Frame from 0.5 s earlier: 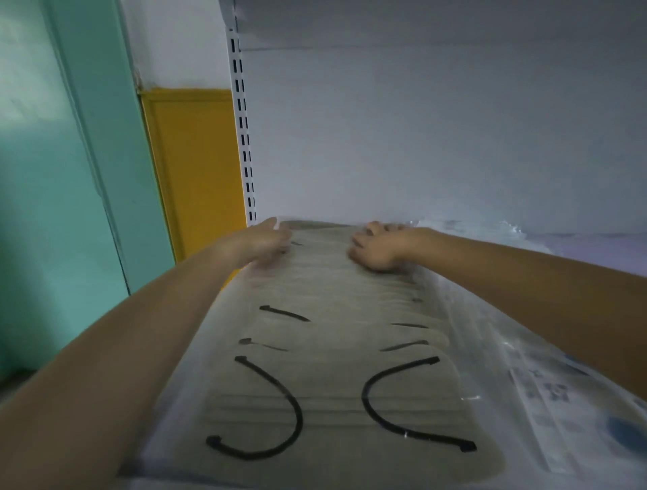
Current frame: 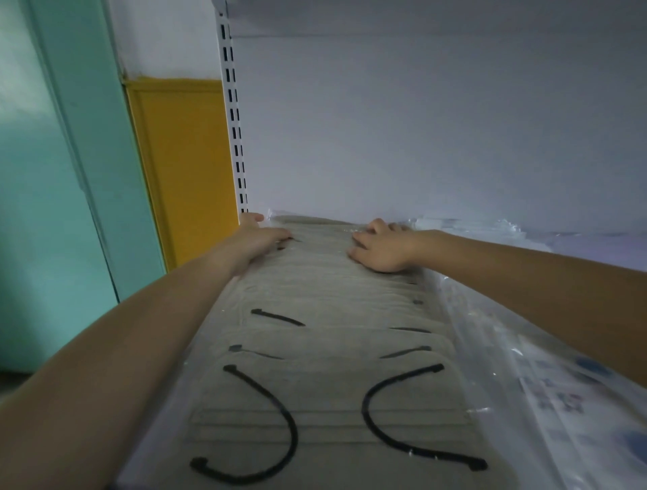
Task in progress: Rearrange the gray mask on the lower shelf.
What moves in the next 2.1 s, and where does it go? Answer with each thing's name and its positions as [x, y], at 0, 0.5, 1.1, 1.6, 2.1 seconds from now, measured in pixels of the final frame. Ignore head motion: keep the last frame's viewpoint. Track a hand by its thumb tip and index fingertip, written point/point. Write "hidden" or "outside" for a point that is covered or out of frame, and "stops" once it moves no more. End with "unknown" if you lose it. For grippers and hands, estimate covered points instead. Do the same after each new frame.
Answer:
left hand: [291, 229]/[261, 217] [290, 224]/[276, 221] [312, 244]/[306, 235] [409, 270]/[383, 243] [441, 335]/[411, 284]
right hand: [345, 249]/[354, 237] [345, 240]/[351, 233] [326, 254]/[334, 239] [454, 267]/[443, 232] [476, 320]/[456, 276]

